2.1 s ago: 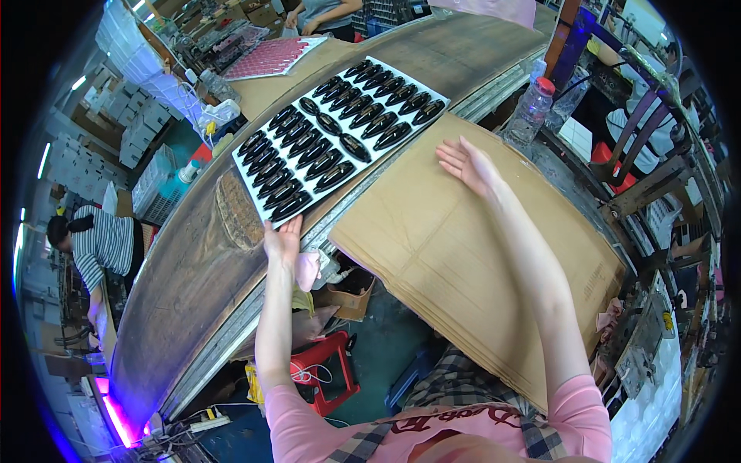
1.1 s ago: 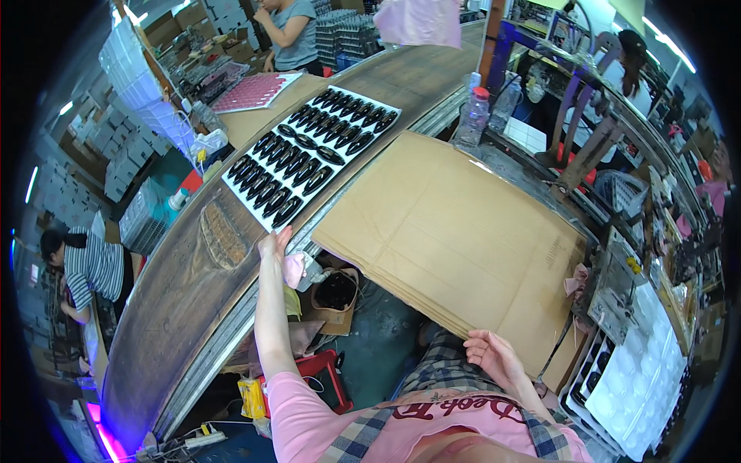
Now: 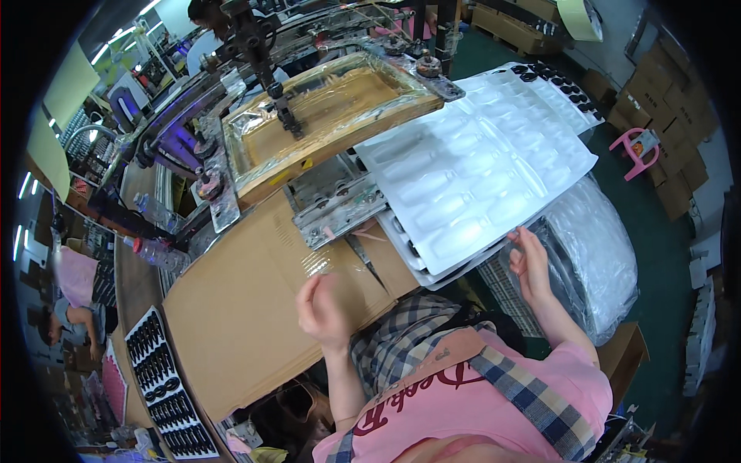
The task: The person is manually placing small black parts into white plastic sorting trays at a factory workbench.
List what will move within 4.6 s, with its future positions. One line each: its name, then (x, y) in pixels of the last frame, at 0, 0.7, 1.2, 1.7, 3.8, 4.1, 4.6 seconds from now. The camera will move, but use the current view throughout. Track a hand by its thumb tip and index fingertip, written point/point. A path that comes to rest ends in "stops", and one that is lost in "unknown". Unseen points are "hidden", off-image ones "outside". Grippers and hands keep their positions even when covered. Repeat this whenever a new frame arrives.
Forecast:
white plastic sorting tray: (477, 168) (511, 163) (576, 185) (535, 164) (246, 328) stops
left hand: (319, 288)/(315, 276) (403, 283)/(408, 274) (407, 285)/(410, 276) (427, 317)/(382, 280) (302, 277)/(272, 263) (312, 267)/(277, 251) (294, 262)/(268, 252)
right hand: (525, 231)/(517, 235) (578, 198)/(569, 187) (596, 250)/(589, 236) (581, 230)/(572, 209) (356, 188)/(346, 163) (410, 181)/(403, 169) (427, 227)/(419, 203)

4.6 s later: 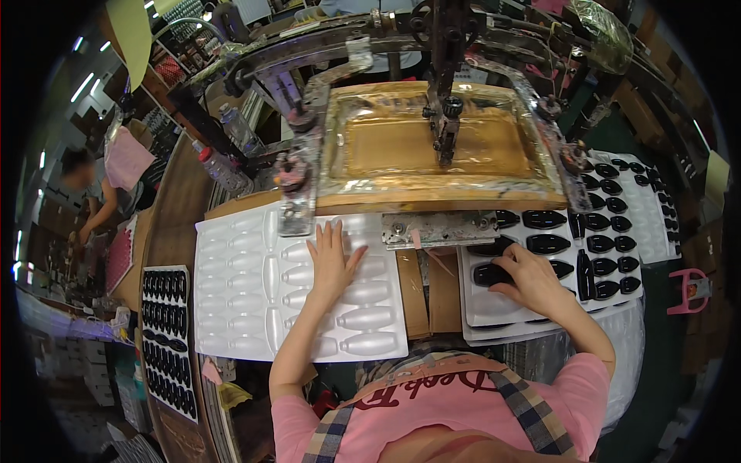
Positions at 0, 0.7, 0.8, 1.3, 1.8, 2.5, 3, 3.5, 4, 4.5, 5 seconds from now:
small black bottle: hidden hidden hidden hidden (350, 198) (340, 204) (328, 213) stops
small black bottle: (491, 274) (535, 221) (530, 215) hidden hidden hidden (349, 193) (358, 219) stops
small black bottle: (489, 247) (489, 247) (489, 247) (489, 247) (483, 252) (530, 218) hidden hidden hidden (345, 211) (358, 239)
small black bottle: (505, 219) (505, 219) (505, 219) (505, 219) (505, 219) (505, 219) (512, 217) (519, 214) (527, 212) hidden hidden
left hand: (357, 248)/(338, 226) (387, 155)/(386, 146) (384, 147)/(383, 140) (326, 177)/(325, 176) (333, 195)/(330, 196) (385, 158)/(383, 144) (316, 178)/(320, 174) (331, 216)/(328, 218) (395, 168)/(393, 156) (314, 199)/(316, 194) (335, 230)/(332, 242)
right hand: (498, 289)/(503, 263) (531, 236)/(541, 202) (520, 230)/(530, 197) (435, 223)/(442, 190) (494, 274)/(504, 246) (525, 229)/(532, 191) (446, 224)/(451, 192) (506, 231)/(507, 206) (517, 217)/(523, 184) (465, 213)/(472, 196) (505, 208)/(506, 188)

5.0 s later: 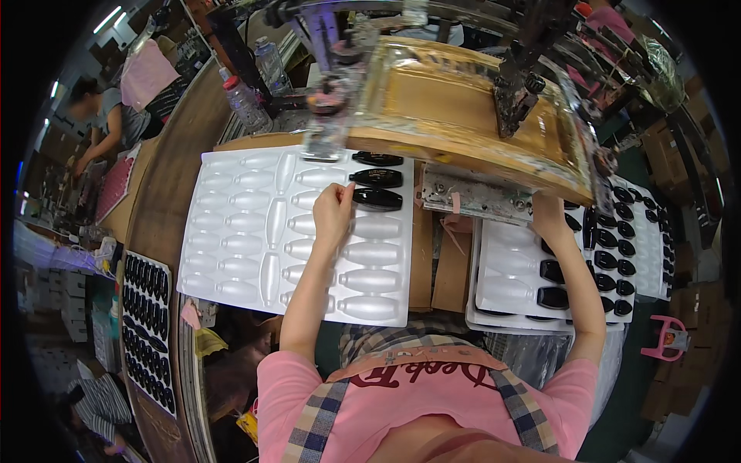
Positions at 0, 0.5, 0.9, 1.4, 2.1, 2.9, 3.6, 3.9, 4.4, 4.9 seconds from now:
small black bottle: hidden (560, 215) hidden hidden hidden hidden (340, 212) (348, 240) (371, 246) (387, 246)
left hand: (352, 186)/(345, 198) (407, 144)/(405, 140) (395, 100)/(403, 100) (344, 216)/(345, 212) (349, 217)/(349, 205) (416, 99)/(420, 89) (299, 207)/(304, 201) (320, 239)/(322, 235) (342, 242)/(341, 247) (328, 233)/(327, 229)
right hand: (527, 201)/(532, 182) (549, 224)/(562, 192) (479, 191)/(492, 158) (545, 187)/(541, 178) (523, 176)/(527, 156) (536, 210)/(548, 187) (463, 194)/(474, 166) (509, 205)/(522, 179) (549, 210)/(551, 199) (535, 171)/(537, 155)

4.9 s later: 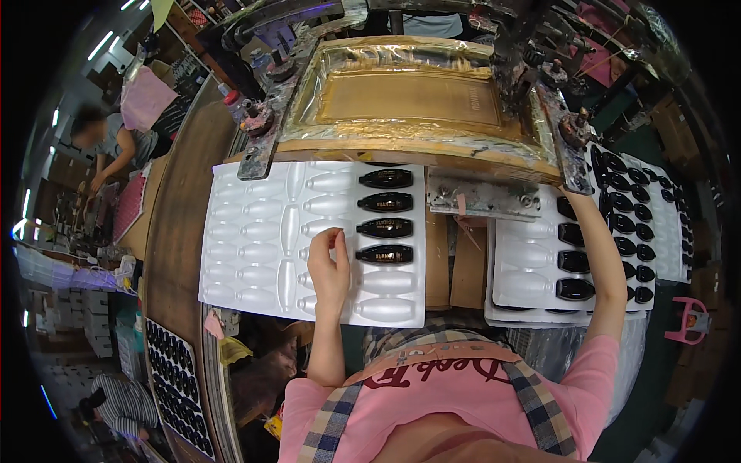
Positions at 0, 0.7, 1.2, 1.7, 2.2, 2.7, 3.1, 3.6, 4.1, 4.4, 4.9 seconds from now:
white plastic sorting tray: (295, 235) (295, 235) (295, 235) (295, 235) (295, 235) (302, 221) stops
small black bottle: hidden hidden (370, 188) (384, 280) (395, 267) stops
small black bottle: hidden hidden hidden hidden hidden hidden hidden hidden (368, 202) (396, 285) (399, 285)
small black bottle: (575, 289) (575, 289) (575, 289) (575, 289) (575, 289) (570, 288) (588, 276) (564, 195) hidden hidden hidden
left hand: (341, 237)/(340, 233) (447, 119)/(449, 102) (322, 159)/(317, 147) (357, 278)/(351, 269) (372, 325)/(348, 276) (378, 312)/(353, 263) (350, 248)/(347, 225) (427, 106)/(428, 91) (333, 176)/(339, 167) (360, 276)/(363, 270) (365, 285)/(362, 292)
right hand: (546, 158)/(548, 141) (554, 173)/(559, 153) (481, 191)/(486, 159) (516, 205)/(527, 166) (559, 221)/(566, 187) (566, 290)/(572, 270) (584, 287)/(596, 263) (555, 205)/(562, 172) (479, 190)/(488, 160) (555, 206)/(564, 181) (574, 274)/(583, 246)

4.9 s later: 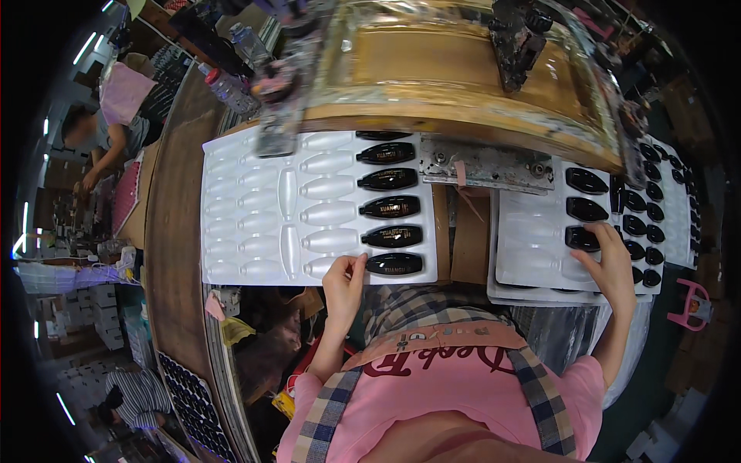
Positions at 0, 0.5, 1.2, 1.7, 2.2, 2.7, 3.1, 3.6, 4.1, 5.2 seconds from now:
small black bottle: (582, 238) (603, 226) (566, 172) hidden hidden hidden hidden hidden hidden hidden
left hand: (362, 259)/(360, 266) (357, 238)/(351, 245) (426, 86)/(428, 75) (368, 65)/(371, 59) (294, 107)/(295, 104) (302, 116)/(301, 113) (299, 119)/(300, 115) (307, 116)/(304, 112) (300, 119)/(299, 119) (301, 123)/(302, 122)
right hand: (584, 253)/(594, 224) (598, 245)/(610, 219) (551, 179)/(563, 155) (503, 156)/(505, 128) (479, 160)/(487, 127) (475, 170)/(491, 128) (473, 170)/(487, 133) (478, 165)/(486, 134) (481, 165)/(489, 133) (535, 165)/(547, 137)

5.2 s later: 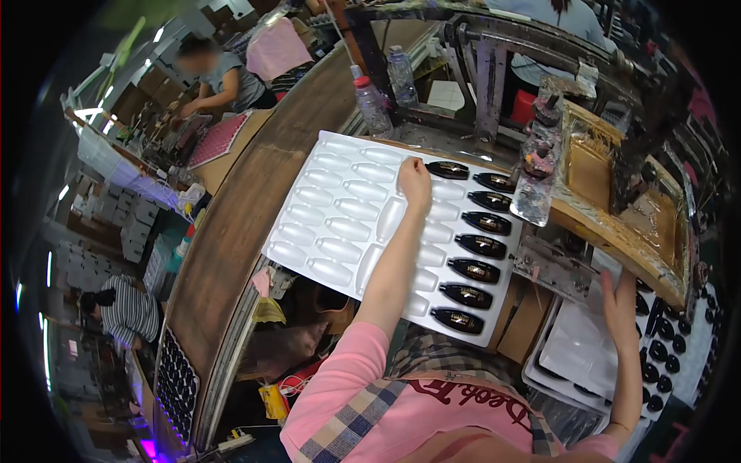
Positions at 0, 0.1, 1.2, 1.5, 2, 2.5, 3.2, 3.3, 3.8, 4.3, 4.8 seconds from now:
small black bottle: hidden hidden (646, 307) (630, 283) hidden hidden hidden hidden (428, 198) (433, 209) hidden
small black bottle: (634, 302) (634, 302) (634, 302) (634, 302) (634, 302) (627, 300) (635, 286) hidden hidden hidden hidden
small black bottle: hidden hidden hidden hidden (634, 281) (634, 281) (633, 283) (633, 284) (632, 285) (626, 278) (620, 271)
left hand: (420, 163)/(420, 162) (419, 164)/(419, 164) (542, 178)/(541, 168) (556, 167)/(557, 161) (423, 164)/(423, 168) (419, 169)/(411, 181) (554, 186)/(555, 173) (557, 171)/(558, 160) (405, 176)/(406, 175) (407, 193)/(403, 188) (553, 175)/(553, 163)
right hand: (600, 275)/(617, 255) (613, 296)/(631, 276) (637, 321)/(658, 292) (618, 285)/(629, 267) (568, 260)/(579, 237) (620, 305)/(638, 284) (625, 292)/(642, 262) (614, 278)/(628, 249) (617, 281)/(627, 261) (641, 295)/(651, 279) (612, 279)/(625, 255)

